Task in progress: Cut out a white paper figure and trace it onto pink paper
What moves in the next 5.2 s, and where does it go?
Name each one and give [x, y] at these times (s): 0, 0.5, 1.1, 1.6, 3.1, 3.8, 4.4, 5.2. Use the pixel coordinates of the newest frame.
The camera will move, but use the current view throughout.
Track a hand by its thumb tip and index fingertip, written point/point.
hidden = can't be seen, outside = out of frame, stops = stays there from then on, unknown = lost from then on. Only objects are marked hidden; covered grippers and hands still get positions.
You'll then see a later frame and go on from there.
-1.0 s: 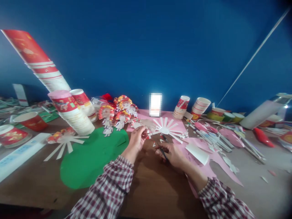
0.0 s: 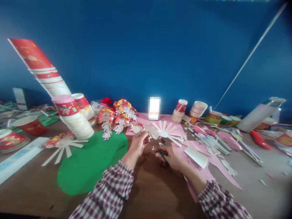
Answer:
white paper figure cutout: [152, 132] [157, 136] [159, 138] stops
left hand: [149, 132]/[148, 134] [154, 136]/[153, 138] [156, 137]/[155, 140] [157, 138]/[156, 141] [156, 138]/[156, 141] [158, 140]/[157, 143] stops
right hand: [155, 155]/[154, 153] [157, 152]/[155, 152] [157, 153]/[156, 154] [159, 152]/[160, 157] [160, 151]/[162, 157] [160, 152]/[159, 156] [161, 152]/[160, 156] [161, 152]/[163, 159]

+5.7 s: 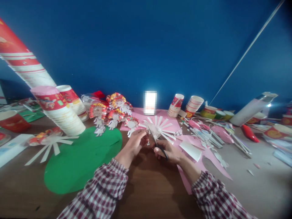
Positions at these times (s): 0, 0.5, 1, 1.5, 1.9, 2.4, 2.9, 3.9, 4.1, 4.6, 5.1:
white paper figure cutout: [154, 131] [155, 132] [151, 128] [154, 129] [154, 130] [149, 127] [152, 129] [145, 125] [146, 125] [151, 128] [146, 125]
left hand: [148, 131]/[147, 132] [150, 133]/[149, 134] [145, 130]/[144, 130] [148, 131]/[148, 133] [149, 131]/[148, 133] [145, 129]/[143, 129] [146, 130]/[145, 131] [142, 128]/[141, 128] [142, 128]/[141, 128] [145, 130]/[145, 131] [142, 127]/[142, 128]

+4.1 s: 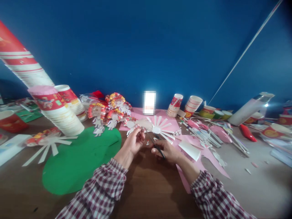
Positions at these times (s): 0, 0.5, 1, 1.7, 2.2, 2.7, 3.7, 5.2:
black-handled scissors: [156, 145] [155, 144] [156, 146] [156, 144] [156, 143] [156, 143] [156, 142] [161, 136]
white paper figure cutout: [145, 125] [150, 128] [145, 124] [153, 131] [156, 133] [156, 133] [156, 133] [142, 122]
left hand: [141, 128]/[141, 128] [144, 130]/[144, 131] [141, 127]/[141, 128] [148, 132]/[148, 134] [152, 134]/[150, 137] [152, 134]/[151, 137] [151, 132]/[149, 134] [139, 125]/[138, 126]
right hand: [151, 151]/[150, 149] [152, 149]/[150, 149] [151, 151]/[150, 150] [152, 149]/[149, 148] [152, 149]/[152, 150] [152, 148]/[153, 150] [152, 148]/[155, 152] [154, 146]/[155, 139]

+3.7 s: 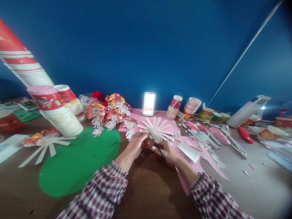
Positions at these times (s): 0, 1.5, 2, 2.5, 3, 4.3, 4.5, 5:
black-handled scissors: [156, 144] [160, 137] [167, 134] stops
white paper figure cutout: [155, 134] [142, 123] [157, 133] [156, 133] [157, 132] [160, 136] [154, 131] [154, 133]
left hand: [150, 133]/[149, 135] [139, 126]/[138, 127] [154, 135]/[151, 136] [155, 136]/[154, 136] [154, 137]/[153, 136] [156, 139]/[157, 139] [152, 134]/[151, 133] [152, 136]/[151, 133]
right hand: [152, 149]/[154, 153] [154, 147]/[154, 140] [159, 138]/[161, 136] [160, 139]/[162, 136] [162, 137]/[164, 136] [160, 141]/[163, 133] [158, 140]/[161, 134] [160, 137]/[162, 133]

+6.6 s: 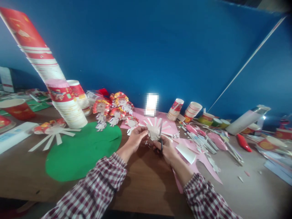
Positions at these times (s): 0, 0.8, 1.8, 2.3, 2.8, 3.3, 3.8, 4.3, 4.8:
black-handled scissors: [160, 137] [153, 146] [154, 142] stops
white paper figure cutout: [154, 133] [142, 122] [152, 128] stops
left hand: [150, 131]/[148, 130] [139, 123]/[136, 123] [147, 129]/[144, 129] [148, 130]/[145, 130] stops
right hand: [153, 142]/[155, 140] [149, 150]/[148, 147] [149, 147]/[149, 148] [149, 147]/[149, 146] [150, 146]/[150, 146] [150, 146]/[150, 145] [150, 146]/[151, 147] [151, 146]/[151, 147] [150, 146]/[152, 149]

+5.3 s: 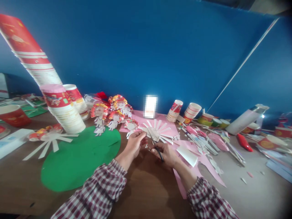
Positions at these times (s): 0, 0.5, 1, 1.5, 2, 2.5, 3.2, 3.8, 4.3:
left hand: [147, 133]/[146, 134] [148, 133]/[146, 134] [148, 133]/[145, 134] [148, 134]/[145, 135] [150, 135]/[147, 135] [150, 135]/[148, 135] [151, 136]/[148, 136] [151, 136]/[150, 135] [151, 136]/[151, 138]

